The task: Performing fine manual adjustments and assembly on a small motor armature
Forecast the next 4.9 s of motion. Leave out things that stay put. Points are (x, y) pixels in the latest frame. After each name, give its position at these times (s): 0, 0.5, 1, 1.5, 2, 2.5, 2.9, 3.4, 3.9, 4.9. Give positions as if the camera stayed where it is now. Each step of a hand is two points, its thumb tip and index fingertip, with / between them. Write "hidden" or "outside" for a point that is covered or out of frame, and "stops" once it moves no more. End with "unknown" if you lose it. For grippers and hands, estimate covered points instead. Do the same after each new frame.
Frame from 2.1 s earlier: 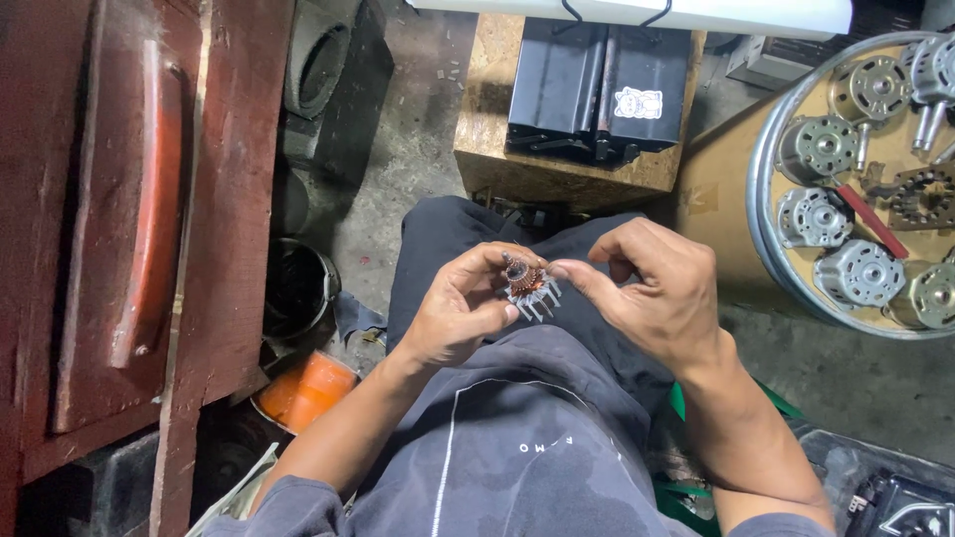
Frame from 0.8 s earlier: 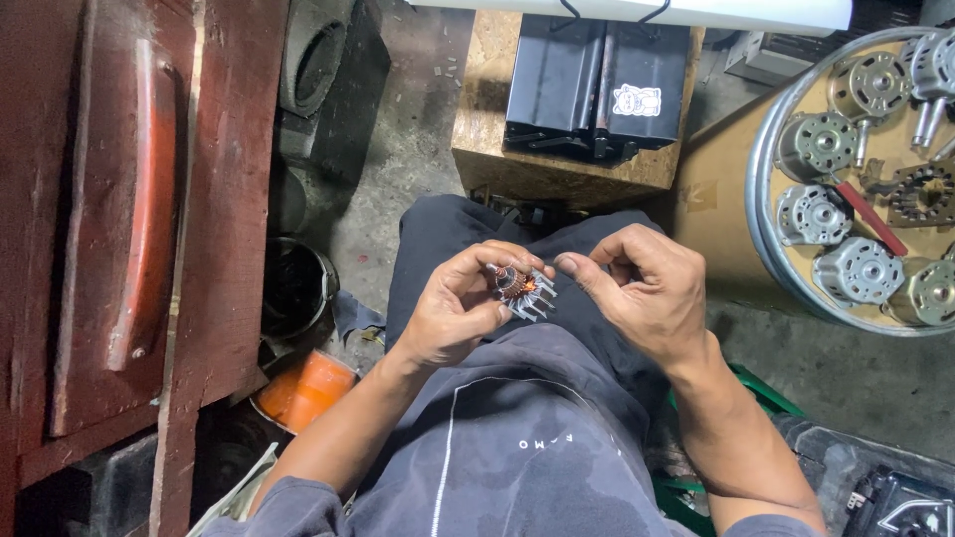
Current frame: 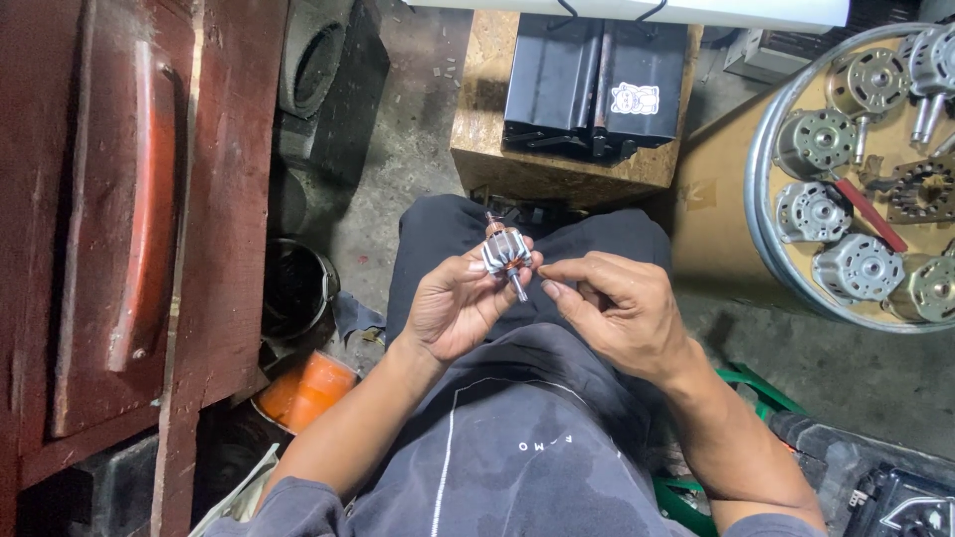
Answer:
small motor armature: (504, 252) (508, 249) (517, 253) (520, 271) (523, 276) (525, 279) (532, 288) (529, 289) (524, 287) (499, 251)
thin copper wire: (539, 276) (538, 276) (540, 271) (528, 266) (531, 258) (535, 254) (535, 263) (541, 266) (548, 261) (542, 274)
left hand: (486, 269)/(515, 237) (488, 265)/(521, 234) (495, 253)/(522, 245) (511, 263)/(520, 263) (520, 264)/(523, 266) (527, 278)/(527, 267) (528, 297)/(526, 264) (525, 309)/(529, 264) (518, 312)/(530, 268) (479, 270)/(496, 230)
right hand: (549, 281)/(539, 277) (550, 283)/(540, 278) (549, 277)/(540, 274) (537, 273)/(532, 275) (537, 260)/(537, 257) (540, 251)/(543, 249) (537, 267)/(602, 280) (547, 259)/(579, 269) (560, 250)/(591, 267) (549, 281)/(567, 298)

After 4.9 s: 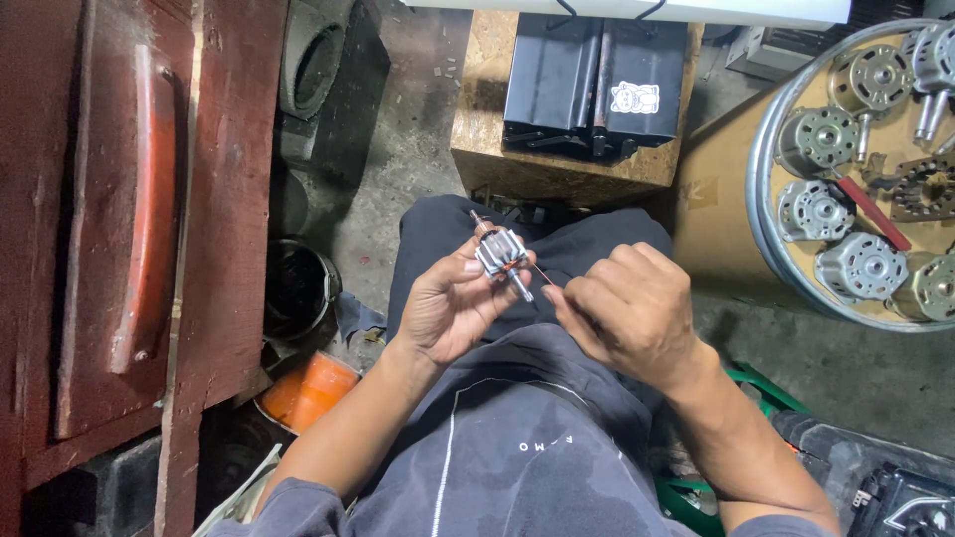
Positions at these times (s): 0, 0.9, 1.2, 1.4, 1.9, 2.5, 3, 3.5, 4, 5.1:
small motor armature: (500, 252) (512, 264) (516, 272) (516, 274) (522, 280) (526, 291) (525, 290) (524, 290) (523, 291) (500, 262)
thin copper wire: (543, 276) (528, 275) (530, 264) (531, 259) (531, 258) (545, 276) (547, 264) (550, 257) (552, 254) (544, 256)
left hand: (480, 271)/(497, 232) (505, 261)/(508, 253) (513, 266)/(515, 257) (513, 273)/(513, 259) (526, 294)/(519, 259) (520, 321)/(524, 269) (519, 318)/(524, 269) (523, 318)/(528, 273) (522, 317)/(527, 273) (482, 280)/(501, 243)
right hand: (551, 283)/(569, 300) (539, 275)/(545, 276) (541, 263)/(546, 260) (541, 260)/(546, 257) (537, 251)/(546, 256) (556, 273)/(579, 282) (558, 250)/(583, 260) (563, 244)/(588, 256) (568, 241)/(594, 258) (558, 256)/(583, 278)

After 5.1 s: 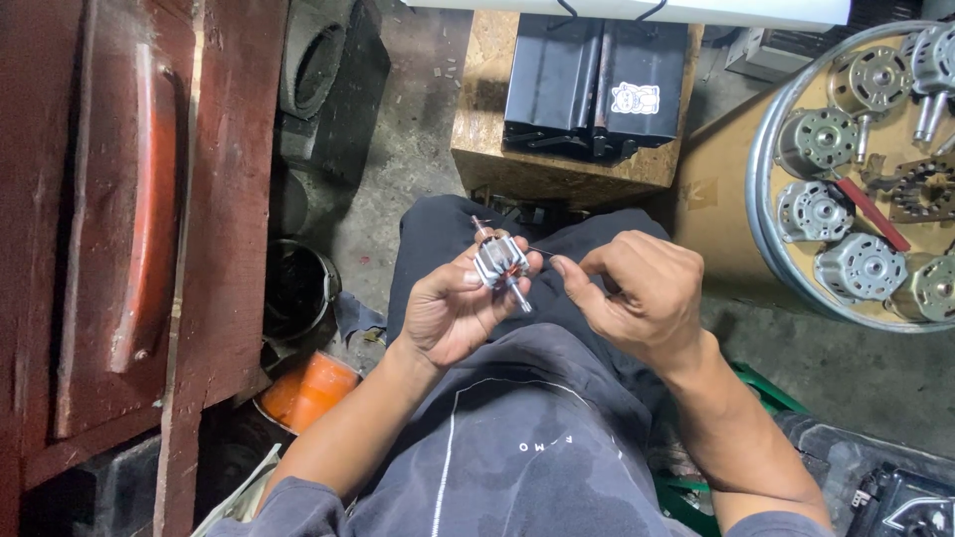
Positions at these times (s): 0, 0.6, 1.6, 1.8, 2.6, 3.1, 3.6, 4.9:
small motor armature: (500, 261) (507, 254) (511, 256) (515, 265) (520, 277) (521, 277) (535, 276) (527, 288)
thin copper wire: (545, 255) (539, 275) (538, 270) (534, 272) (534, 262) (532, 254) (545, 261) (564, 249)
left hand: (482, 280)/(501, 243) (488, 274)/(517, 237) (491, 259)/(511, 248) (503, 257)/(515, 253) (517, 272)/(517, 268) (526, 282)/(520, 259) (545, 303)/(533, 246) (522, 313)/(533, 267)
right hand: (558, 255)/(584, 277) (548, 273)/(569, 288) (548, 275)/(543, 273) (544, 277)/(540, 275) (539, 254)/(540, 253) (537, 249)/(542, 250) (560, 249)/(567, 255) (579, 239)/(614, 258)

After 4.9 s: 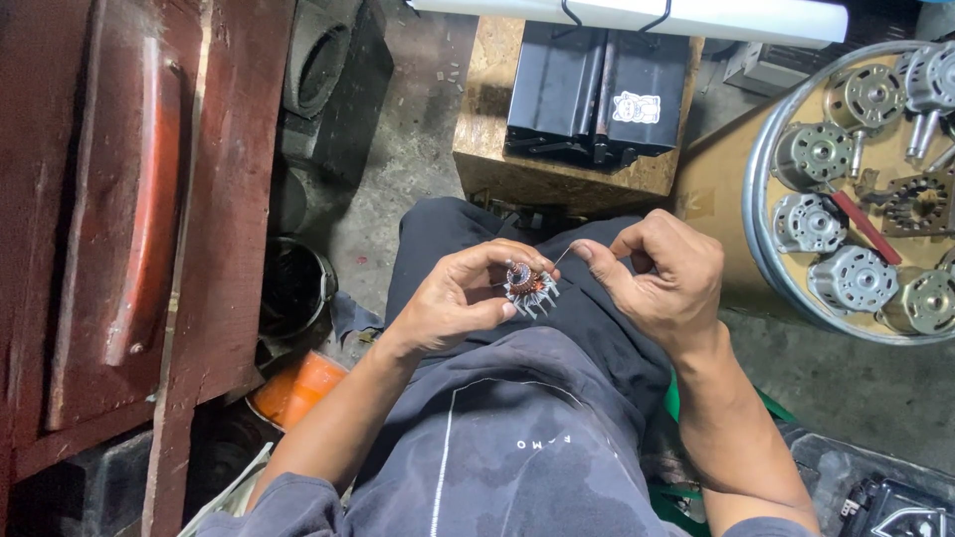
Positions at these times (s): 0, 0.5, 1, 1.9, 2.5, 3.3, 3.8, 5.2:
small motor armature: (528, 288) (505, 260) (506, 249) (508, 244) (516, 250) (524, 268) (524, 272) (503, 250)
thin copper wire: (566, 251) (551, 268) (544, 273) (542, 278) (535, 270) (532, 251) (538, 252) (546, 248)
left hand: (524, 312)/(535, 267) (488, 278)/(506, 229) (488, 266)/(514, 228) (489, 260)/(517, 227) (498, 248)/(515, 239) (523, 267)/(522, 253) (527, 289)/(523, 246) (490, 270)/(502, 224)
right hand: (580, 241)/(614, 260) (559, 265)/(591, 290) (553, 277)/(575, 296) (550, 289)/(570, 307) (546, 278)/(563, 286) (540, 244)/(554, 250) (544, 245)/(563, 254) (553, 252)/(554, 259)

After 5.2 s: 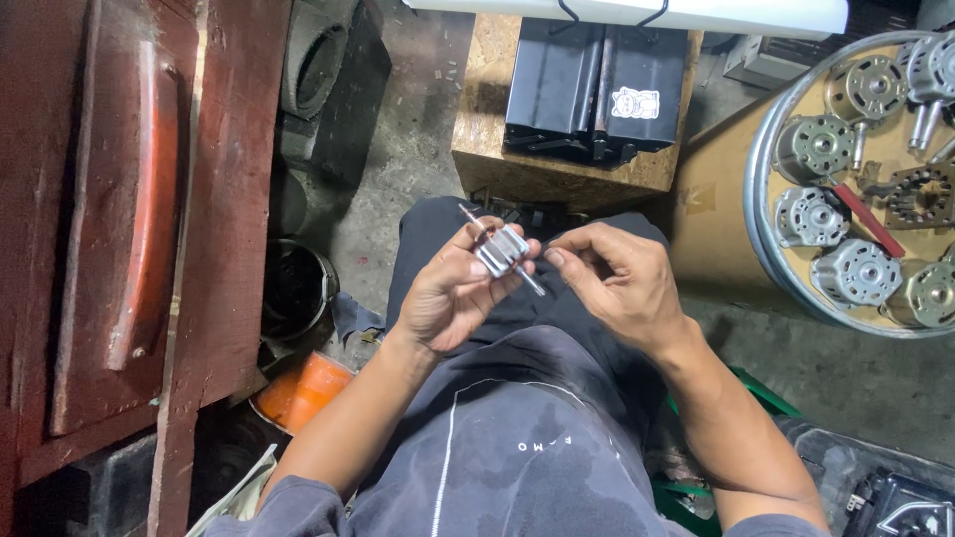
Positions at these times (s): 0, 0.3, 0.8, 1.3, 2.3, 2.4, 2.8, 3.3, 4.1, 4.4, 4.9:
small motor armature: (501, 251) (502, 248) (511, 245) (509, 242) (511, 243) (508, 243) (508, 248) (510, 248) (510, 241) (516, 239) (522, 239)
thin copper wire: (545, 248) (542, 263) (558, 276) (545, 277) (540, 279) (537, 280) (535, 289) (535, 292) (532, 284) (536, 279) (544, 274)
left hand: (489, 270)/(500, 224) (483, 270)/(500, 222) (487, 271)/(513, 212) (486, 263)/(515, 217) (491, 259)/(525, 217) (491, 259)/(525, 215) (491, 264)/(527, 215) (493, 264)/(528, 214) (491, 260)/(525, 215) (495, 258)/(529, 223) (503, 245)/(531, 232)
right hand: (552, 252)/(553, 258) (555, 269)/(545, 265) (570, 287)/(564, 281) (559, 281)/(548, 272) (554, 287)/(541, 283) (553, 292)/(540, 288) (550, 303)/(535, 299) (550, 306)/(535, 303) (549, 302)/(534, 296) (549, 296)/(536, 294) (559, 285)/(548, 282)

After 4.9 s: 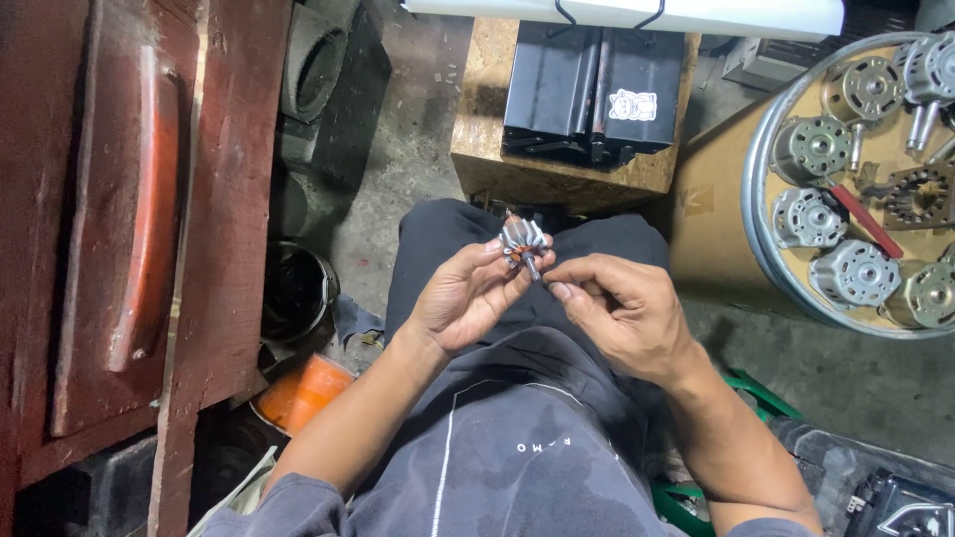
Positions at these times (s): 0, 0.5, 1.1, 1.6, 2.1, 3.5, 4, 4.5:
small motor armature: (521, 242) (528, 269) (527, 269) (523, 273) (526, 265) (540, 268) (571, 260) (546, 261)
thin copper wire: (543, 276) (536, 252) (538, 247) (537, 252) (551, 259) (572, 288) (612, 298) (581, 295)
left hand: (502, 248)/(530, 234) (520, 258)/(522, 259) (533, 273)/(528, 250) (544, 297)/(526, 248) (531, 300)/(530, 246) (520, 286)/(545, 231) (540, 289)/(580, 221) (524, 275)/(554, 228)
right hand: (558, 287)/(547, 284) (547, 250)/(538, 253) (549, 243)/(544, 244) (539, 253)/(541, 252) (561, 254)/(574, 256) (578, 303)/(562, 280) (624, 328)/(616, 280) (597, 308)/(578, 288)

